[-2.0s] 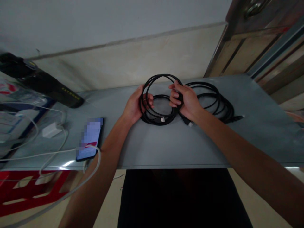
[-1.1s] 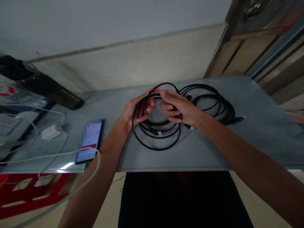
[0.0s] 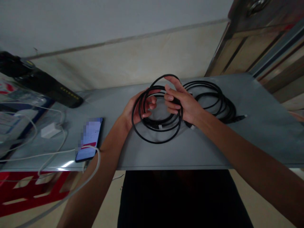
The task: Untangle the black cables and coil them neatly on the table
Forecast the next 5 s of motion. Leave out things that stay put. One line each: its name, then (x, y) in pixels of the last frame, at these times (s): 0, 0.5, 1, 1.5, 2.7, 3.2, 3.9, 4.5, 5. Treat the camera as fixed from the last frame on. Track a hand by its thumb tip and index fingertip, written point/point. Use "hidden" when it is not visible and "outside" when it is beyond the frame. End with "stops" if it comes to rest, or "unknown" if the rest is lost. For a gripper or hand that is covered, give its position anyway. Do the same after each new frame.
left hand: (147, 88)/(157, 89) (147, 85)/(156, 89) (157, 93)/(160, 95) (163, 100)/(162, 101) (149, 86)/(153, 82) (150, 87)/(153, 82) (150, 87)/(156, 83) (149, 86)/(158, 82) (151, 88)/(158, 98)
right hand: (164, 88)/(164, 81) (165, 85)/(168, 79) (164, 87)/(167, 81) (161, 91)/(163, 87) (157, 98)/(158, 85) (158, 99)/(160, 93) (156, 98)/(155, 93) stops

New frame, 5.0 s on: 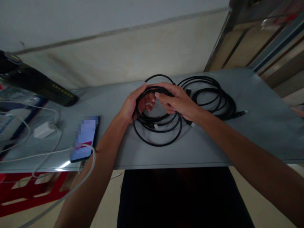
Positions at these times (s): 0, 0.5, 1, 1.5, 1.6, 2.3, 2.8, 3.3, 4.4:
left hand: (147, 83)/(155, 94) (145, 83)/(154, 95) (147, 83)/(155, 94) (150, 85)/(157, 96) (150, 85)/(157, 96) (148, 84)/(153, 81) (145, 82)/(151, 80) (146, 82)/(150, 79) (151, 86)/(156, 86)
right hand: (153, 95)/(152, 90) (154, 95)/(153, 92) (154, 95)/(152, 93) (152, 101)/(155, 99) (153, 101)/(156, 99) (154, 97)/(155, 97) (153, 97)/(155, 99) (154, 99)/(155, 101) (154, 103)/(153, 100)

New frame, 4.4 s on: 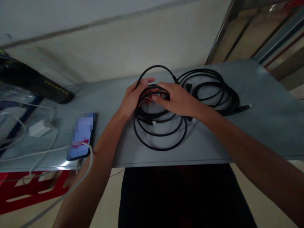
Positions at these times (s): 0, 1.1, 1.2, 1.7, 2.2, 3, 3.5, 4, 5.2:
loosely coiled black cable: (160, 108) (164, 113) (164, 111) (161, 108) (166, 94) (164, 87) hidden hidden (149, 96)
left hand: (148, 80)/(154, 81) (152, 81)/(162, 86) (152, 81)/(162, 87) (151, 82)/(158, 81) (141, 79)/(166, 93) (139, 70)/(150, 77) (129, 68)/(147, 80) (100, 66)/(144, 66) (123, 79)/(122, 64)
right hand: (152, 99)/(150, 96) (157, 101)/(154, 75) (157, 99)/(157, 74) (157, 89)/(162, 69) (173, 71)/(177, 74) (176, 64)/(181, 70) unknown

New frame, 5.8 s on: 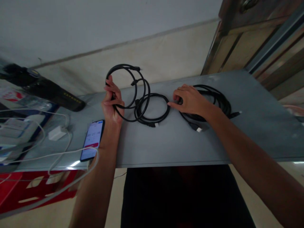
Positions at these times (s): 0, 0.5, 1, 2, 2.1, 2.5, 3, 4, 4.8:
loosely coiled black cable: (128, 91) (150, 104) (152, 107) (147, 108) (147, 109) (146, 108) (143, 107) (143, 109) (143, 110)
loosely coiled black cable: (203, 104) (204, 103) (204, 103) (204, 103) (204, 103) (204, 103) (204, 103) (203, 102) (247, 6)
left hand: (109, 86)/(115, 76) (137, 91)/(140, 87) (143, 94)/(141, 89) (177, 127)/(176, 100) (176, 125)/(177, 99) (165, 118)/(172, 109) (163, 116)/(167, 114) (164, 116)/(168, 114) (165, 114)/(168, 108)
right hand: (170, 104)/(175, 103) (167, 99)/(171, 101) (161, 107)/(166, 105) (161, 111)/(156, 104) (163, 110)/(159, 105) (178, 126)/(176, 117) (196, 129)/(200, 122) (201, 110)/(207, 108) unknown

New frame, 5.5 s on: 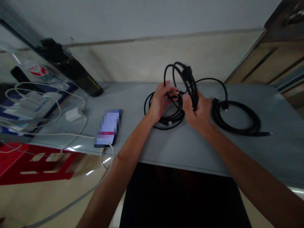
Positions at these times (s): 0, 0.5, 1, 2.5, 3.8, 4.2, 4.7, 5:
loosely coiled black cable: (183, 85) (186, 88) (197, 82) (180, 96) (182, 90) (183, 92) (173, 103) (176, 106)
right hand: (183, 97)/(180, 99) (182, 101)/(176, 100) (199, 88)/(194, 103) (169, 107)/(169, 105) (194, 88)/(190, 86) (199, 85)/(200, 73) (203, 82)/(189, 84) (200, 82)/(191, 89)

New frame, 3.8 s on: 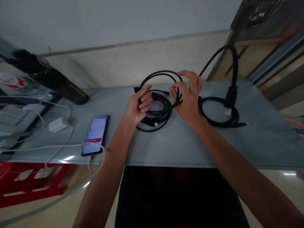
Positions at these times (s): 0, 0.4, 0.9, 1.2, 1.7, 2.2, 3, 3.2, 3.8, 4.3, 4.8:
loosely coiled black cable: (162, 91) (163, 92) (156, 104) (158, 107) (156, 107) (148, 94) (141, 94) (142, 93) (145, 89) (150, 91) (146, 91)
left hand: (144, 83)/(149, 86) (148, 85)/(147, 90) (140, 79)/(150, 87) (152, 84)/(153, 89) (155, 88)/(157, 89) (136, 87)/(136, 81) (135, 86)/(137, 86) unknown
right hand: (172, 88)/(170, 86) (176, 85)/(177, 74) (179, 82)/(170, 84) (177, 82)/(173, 89) (178, 81)/(174, 91) (161, 93)/(161, 98) (152, 108)/(151, 119) (151, 109)/(154, 118) (158, 93)/(161, 110) (161, 96)/(165, 106) (156, 95)/(155, 109)

